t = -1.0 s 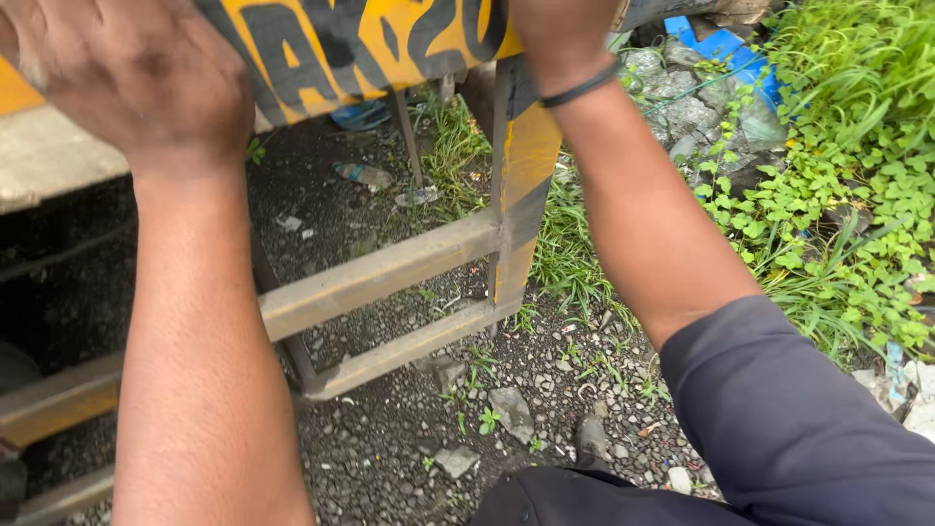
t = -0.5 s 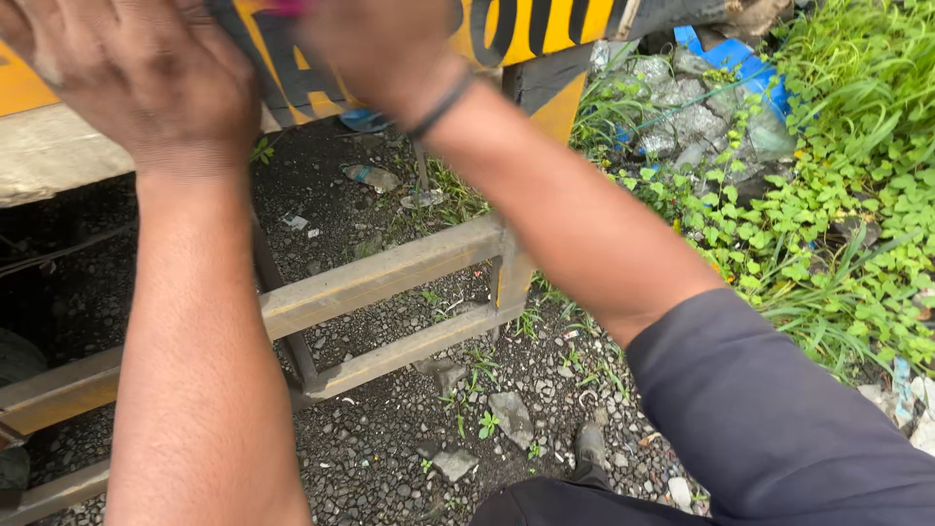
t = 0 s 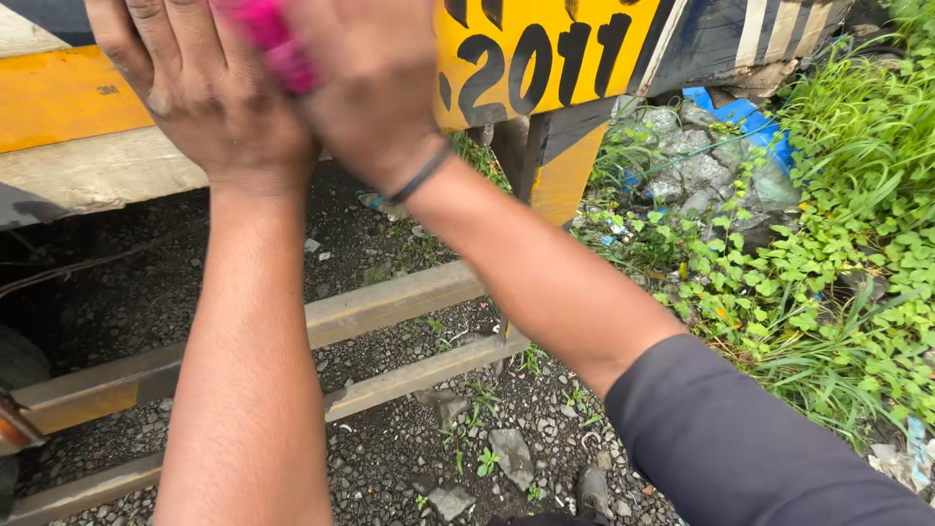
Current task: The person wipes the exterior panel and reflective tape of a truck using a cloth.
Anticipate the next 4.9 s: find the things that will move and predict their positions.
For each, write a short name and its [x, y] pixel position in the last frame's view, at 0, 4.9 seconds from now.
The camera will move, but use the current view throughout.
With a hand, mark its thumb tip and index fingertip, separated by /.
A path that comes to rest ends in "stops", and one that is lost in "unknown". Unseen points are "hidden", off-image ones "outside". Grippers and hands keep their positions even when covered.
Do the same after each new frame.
pink cloth: [272, 39] [427, 94]
left hand: [242, 22]/outside [199, 48]/[197, 4]
right hand: [348, 30]/[341, 6] [437, 101]/[450, 77]

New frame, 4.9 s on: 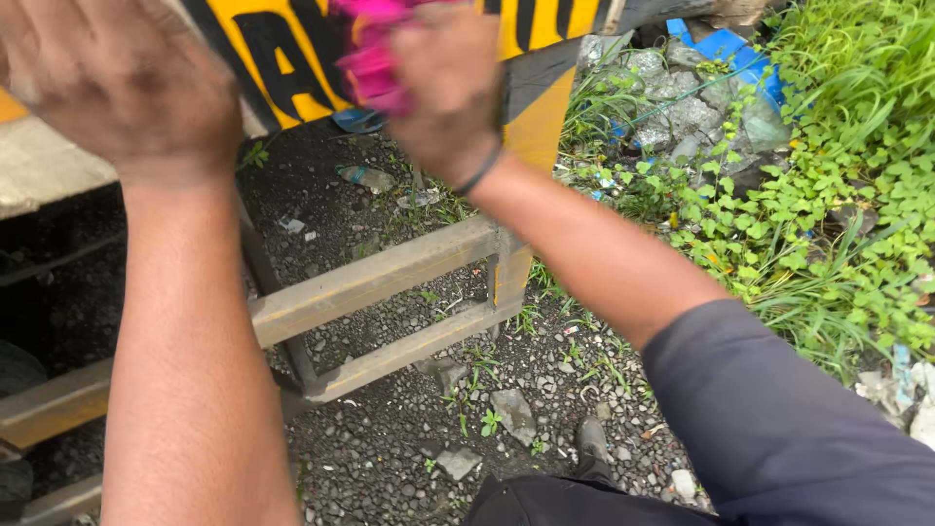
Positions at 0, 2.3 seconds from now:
pink cloth: [374, 56] [325, 91]
left hand: [105, 11]/outside [164, 4]/outside
right hand: [387, 63]/[397, 35] [371, 116]/[367, 95]

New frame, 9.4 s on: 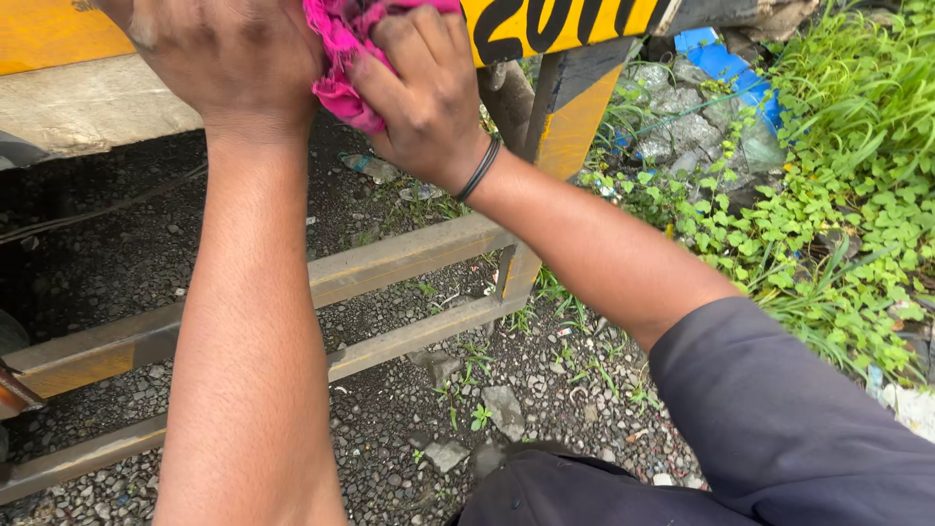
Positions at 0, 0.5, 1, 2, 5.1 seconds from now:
pink cloth: [345, 56] [374, 90] [399, 53] [273, 91] [350, 73]
right hand: [340, 95]/[349, 56] [363, 132]/[382, 88] [373, 60]/[403, 20] [267, 172]/[251, 68] [360, 58]/[348, 38]

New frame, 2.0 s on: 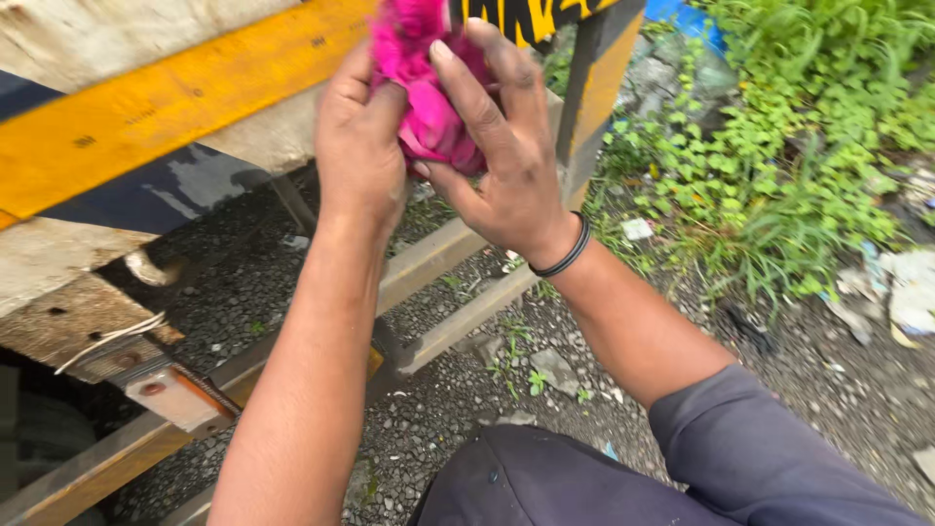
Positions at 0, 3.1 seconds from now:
pink cloth: [424, 88] [455, 64]
left hand: [410, 73]/[425, 30] [249, 152]/[248, 101]
right hand: [428, 156]/[442, 61] [459, 51]/[456, 34]

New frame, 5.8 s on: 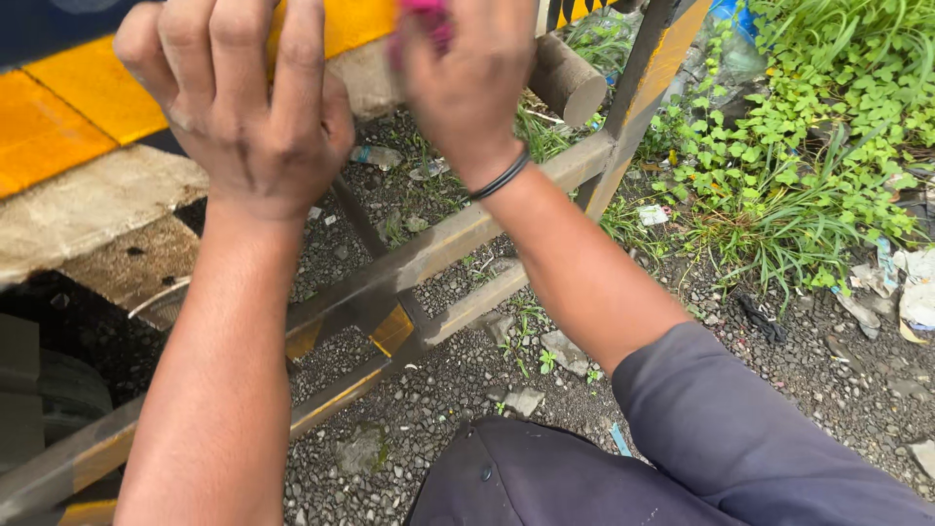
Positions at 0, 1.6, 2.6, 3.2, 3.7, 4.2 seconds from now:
pink cloth: [421, 23] [373, 34] [259, 109] [369, 53] [465, 10] outside
left hand: [284, 59]/outside [402, 33]/[374, 0] [292, 103]/[282, 84] [407, 59]/[392, 25] [471, 22]/outside [598, 3]/outside
right hand: [390, 22]/outside outside outside outside [582, 13]/outside [563, 91]/[582, 32]

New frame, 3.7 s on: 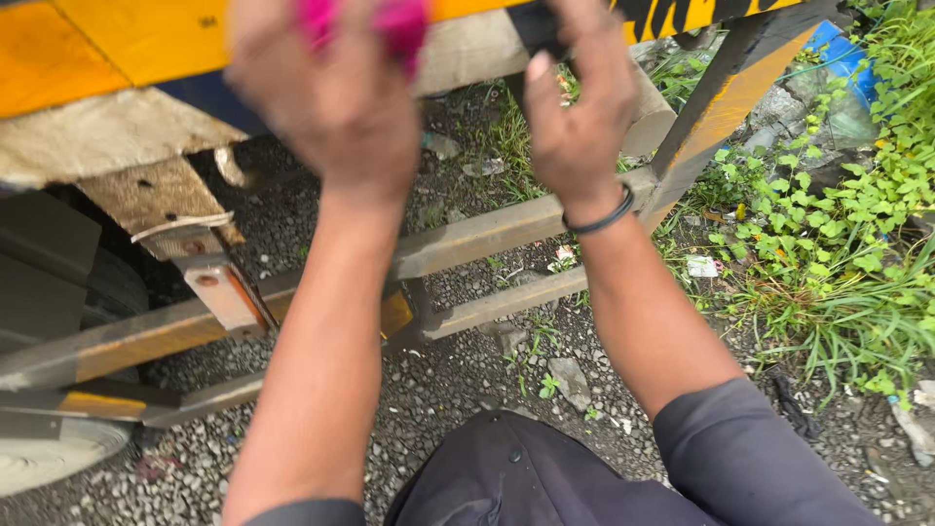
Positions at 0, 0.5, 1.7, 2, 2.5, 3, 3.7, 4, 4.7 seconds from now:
pink cloth: [371, 23] [626, 30] [597, 37] [257, 24] [306, 23] [593, 25] [283, 48] outside outside
left hand: [388, 38]/outside [566, 47]/outside [537, 47]/[565, 1] [276, 39]/[244, 2] [337, 24]/[308, 2] [543, 36]/outside [217, 58]/[208, 8] outside outside
right hand: [538, 54]/[559, 5] [524, 133]/[554, 74] [551, 228]/[548, 184] [509, 250]/[505, 218] [430, 277]/[431, 264] [426, 286]/[423, 267] [348, 313]/[351, 301] [317, 327]/[320, 312] [250, 340]/[257, 328]

